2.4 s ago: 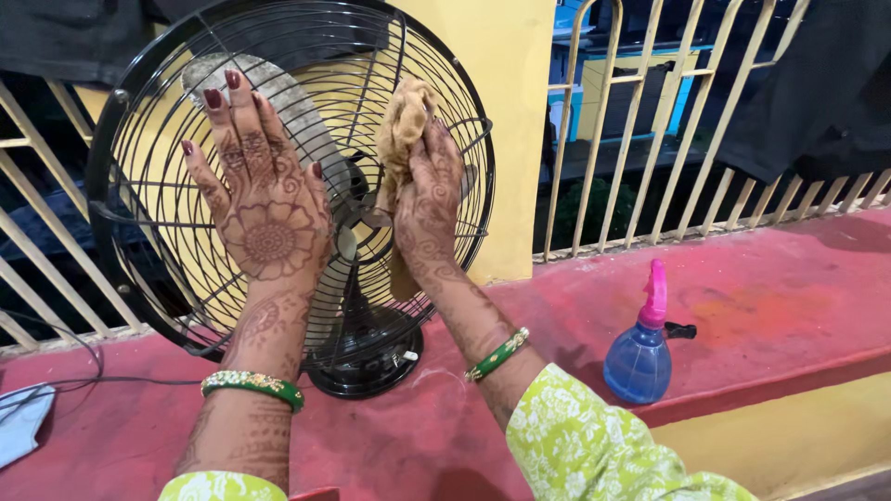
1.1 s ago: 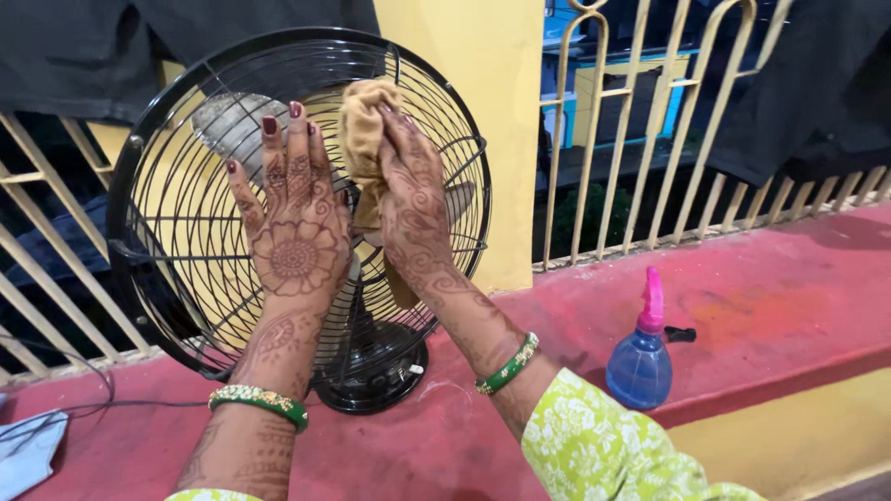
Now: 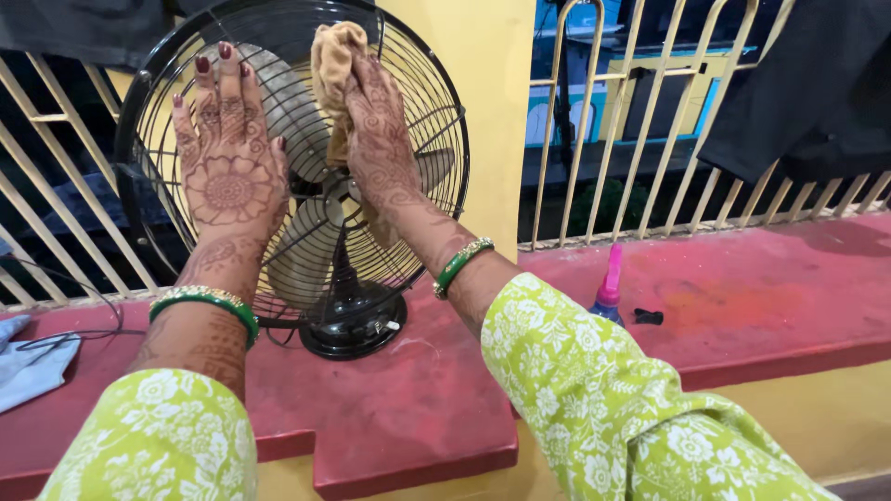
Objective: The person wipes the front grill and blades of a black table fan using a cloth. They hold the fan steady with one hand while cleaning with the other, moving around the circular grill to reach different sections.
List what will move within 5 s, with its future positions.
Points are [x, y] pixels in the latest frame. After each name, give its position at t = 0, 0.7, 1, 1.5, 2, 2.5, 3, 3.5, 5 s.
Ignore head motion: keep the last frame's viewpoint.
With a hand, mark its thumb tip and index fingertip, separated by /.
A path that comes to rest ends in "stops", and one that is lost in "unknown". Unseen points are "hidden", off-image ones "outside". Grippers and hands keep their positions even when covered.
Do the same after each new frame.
tan cleaning cloth: [336, 84] [300, 88] [308, 95] [310, 104] [326, 99] [348, 101] [327, 100] [315, 102] [319, 102]
left hand: [280, 144]/[243, 68] [286, 148]/[245, 71] [290, 152]/[256, 78] [264, 124]/[212, 49] [279, 127]/[229, 43] [280, 130]/[231, 47] [283, 132]/[228, 46] [280, 128]/[228, 52] [290, 135]/[238, 49]
right hand: [357, 111]/[344, 63] [334, 126]/[311, 81] [330, 124]/[318, 74] [347, 140]/[324, 90] [356, 128]/[331, 83] [366, 123]/[353, 75] [356, 135]/[335, 83] [353, 137]/[330, 84] [361, 137]/[332, 88]

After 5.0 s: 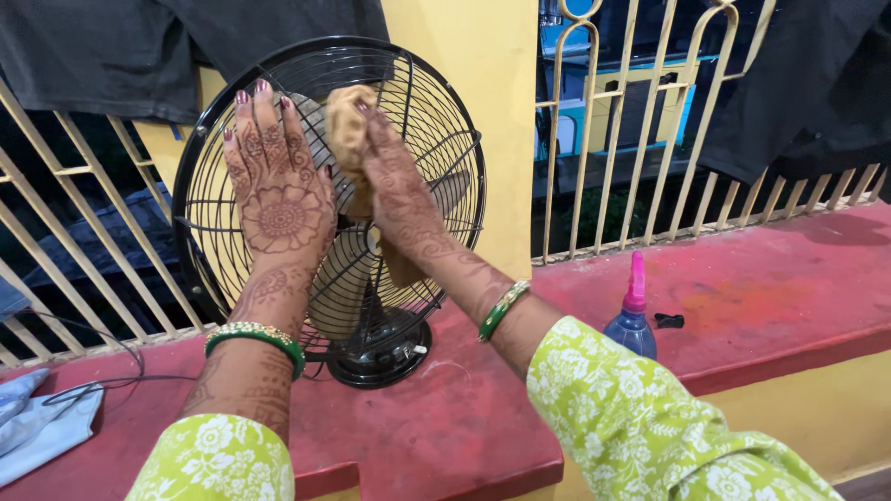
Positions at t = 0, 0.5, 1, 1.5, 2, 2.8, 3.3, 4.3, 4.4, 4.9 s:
tan cleaning cloth: [347, 139] [373, 139] [336, 139] [355, 137] [358, 136] [349, 111] [328, 171] [325, 185] [311, 187] [304, 203]
left hand: [325, 172]/[279, 98] [323, 171]/[273, 99] [334, 169]/[275, 97] [334, 170]/[273, 101] [336, 169]/[269, 102] [325, 156]/[266, 89] [350, 160]/[274, 85] [320, 170]/[283, 94] [293, 182]/[264, 108] [274, 173]/[248, 113]
right hand: [387, 168]/[359, 126] [388, 153]/[389, 109] [362, 162]/[356, 116] [375, 167]/[356, 120] [374, 162]/[362, 112] [371, 141]/[368, 88] [350, 148]/[313, 88] [321, 134]/[327, 64] stops

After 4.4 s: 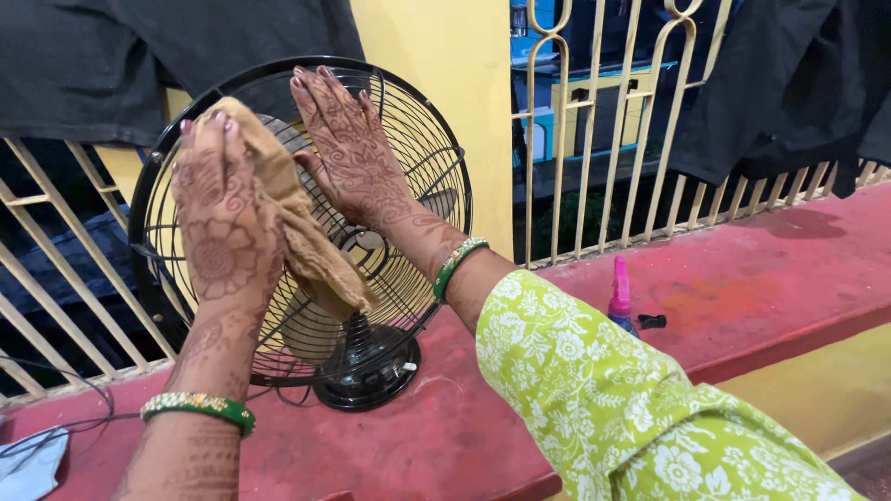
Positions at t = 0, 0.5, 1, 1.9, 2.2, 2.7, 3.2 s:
tan cleaning cloth: [285, 206] [279, 222] [278, 236] [295, 229] [283, 245] stops
left hand: [267, 202]/[233, 126] [246, 193]/[216, 132] [247, 195]/[200, 147] [267, 179]/[233, 112] [250, 196]/[200, 137] [254, 212]/[203, 151] [256, 215]/[211, 158]

